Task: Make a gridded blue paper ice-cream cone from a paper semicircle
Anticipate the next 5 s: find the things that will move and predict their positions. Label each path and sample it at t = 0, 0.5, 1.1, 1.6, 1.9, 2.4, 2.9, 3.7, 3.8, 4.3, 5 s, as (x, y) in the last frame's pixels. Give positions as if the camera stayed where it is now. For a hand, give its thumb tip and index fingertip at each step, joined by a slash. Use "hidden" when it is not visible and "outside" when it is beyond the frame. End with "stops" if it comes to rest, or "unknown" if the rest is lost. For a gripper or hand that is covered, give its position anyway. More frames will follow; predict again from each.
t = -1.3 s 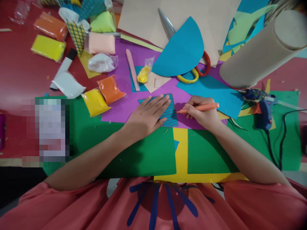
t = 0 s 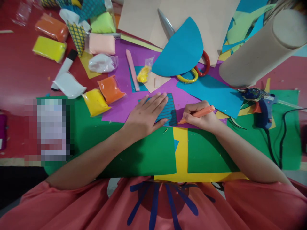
orange marker pen: (198, 115) (205, 102) (198, 102) (198, 103) (203, 101) (198, 101) (188, 102) (204, 98) (204, 98) (200, 103) (198, 106)
small blue paper piece with drawn grid lines: (162, 108) (166, 113) (166, 114) (166, 114) (166, 114) (166, 114) (166, 113) (165, 111) stops
left hand: (167, 120)/(170, 98) (169, 124)/(173, 104) (169, 125)/(174, 110) (169, 126)/(174, 110) (169, 126)/(174, 107) (170, 124)/(172, 105) (169, 123)/(172, 105) (170, 125)/(175, 112) (168, 123)/(176, 114) (171, 127)/(175, 114) (169, 123)/(173, 111)
right hand: (181, 115)/(195, 120) (190, 93)/(191, 102) (183, 96)/(186, 104) (182, 99)/(187, 107) (189, 92)/(188, 101) (183, 95)/(177, 92) (178, 101)/(173, 96) (191, 90)/(186, 92) (188, 92)/(184, 92) (189, 98)/(190, 103) (185, 102)/(189, 109)

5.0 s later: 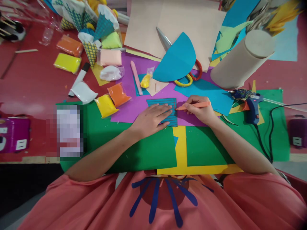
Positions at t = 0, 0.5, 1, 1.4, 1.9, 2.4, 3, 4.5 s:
orange marker pen: (193, 106) (196, 105) (195, 106) (199, 104) (196, 109) (197, 109) (196, 112) (196, 106)
small blue paper piece with drawn grid lines: (165, 110) (166, 108) (166, 108) (166, 107) (166, 105) (166, 105) (166, 105) (171, 117)
left hand: (168, 122)/(172, 112) (171, 125)/(174, 109) (170, 126)/(174, 112) (170, 127)/(174, 115) (170, 128)/(175, 116) (170, 128)/(175, 116) (169, 127)/(175, 116) (170, 125)/(176, 119)
right hand: (182, 103)/(185, 108) (185, 100)/(186, 106) (183, 103)/(186, 109) (189, 99)/(183, 103) (181, 108)/(183, 111) (181, 109)/(185, 114) (181, 113)/(185, 118) (181, 104)/(182, 106)

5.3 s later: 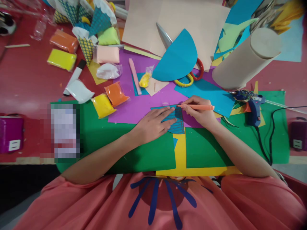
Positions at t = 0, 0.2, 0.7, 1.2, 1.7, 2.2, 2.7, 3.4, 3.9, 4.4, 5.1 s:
orange marker pen: (196, 107) (197, 108) (198, 108) (195, 108) (197, 110) (202, 104) (196, 109) (195, 111) (200, 110) (196, 113) (195, 114)
small blue paper piece with drawn grid lines: (171, 118) (171, 118) (169, 114) (169, 114) (169, 114) (170, 113) (167, 111) stops
left hand: (169, 126)/(176, 120) (169, 126)/(176, 120) (167, 122)/(174, 112) (167, 122)/(174, 113) (167, 122)/(174, 113) (167, 122)/(174, 112) (168, 122)/(173, 112) (168, 122)/(173, 114) (169, 123)/(173, 111) (169, 126)/(175, 116) (169, 125)/(175, 116)
right hand: (181, 105)/(182, 108) (182, 107)/(183, 111) (182, 105)/(183, 108) (181, 107)/(181, 109) (181, 110)/(183, 114) (186, 104)/(188, 110) (177, 107)/(183, 115) (178, 110)/(187, 118) (181, 107)/(186, 118) (180, 110)/(187, 119) (179, 115)/(188, 121)

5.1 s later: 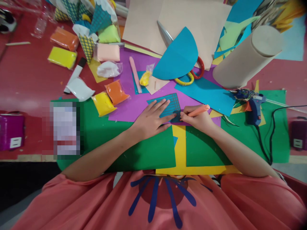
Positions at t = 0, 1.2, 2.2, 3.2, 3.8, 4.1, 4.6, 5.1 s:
orange marker pen: (195, 113) (199, 103) (196, 103) (198, 103) (195, 104) (194, 104) (196, 104) (197, 104)
small blue paper piece with drawn grid lines: (167, 107) (173, 117) (174, 118) (174, 117) (172, 111) stops
left hand: (169, 124)/(176, 115) (171, 133)/(180, 124) (172, 133)/(179, 124) (172, 133)/(179, 123) (171, 128)/(177, 117) stops
right hand: (180, 113)/(188, 120) (182, 99)/(181, 105) (179, 100)/(179, 105) (182, 102)/(184, 110) (179, 102)/(179, 105) (179, 102)/(178, 104) (179, 102)/(181, 109) (181, 103)/(184, 110)

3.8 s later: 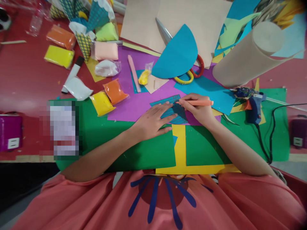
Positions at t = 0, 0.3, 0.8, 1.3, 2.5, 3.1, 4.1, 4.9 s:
orange marker pen: (195, 103) (194, 103) (196, 103) (197, 103) (196, 103) (197, 104) (197, 104) (201, 102)
right hand: (179, 101)/(179, 104) (178, 101)/(178, 104) (179, 101)/(181, 108) (180, 102)/(183, 109) (180, 101)/(181, 109) (182, 102)/(185, 111) (182, 105)/(186, 113) (184, 100)/(188, 109)

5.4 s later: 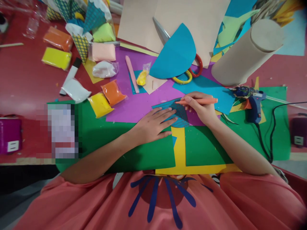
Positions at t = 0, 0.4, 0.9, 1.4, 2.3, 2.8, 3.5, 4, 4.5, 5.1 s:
small blue paper piece with drawn grid lines: (173, 113) (173, 113) (173, 113) (173, 113) (171, 108) stops
right hand: (184, 97)/(181, 102) (181, 97)/(179, 102) (180, 98)/(178, 103) (181, 99)/(181, 106) (184, 95)/(182, 102) (180, 98)/(179, 104) (182, 100)/(182, 109) (184, 99)/(183, 107) (181, 100)/(181, 108) (185, 103)/(185, 111)

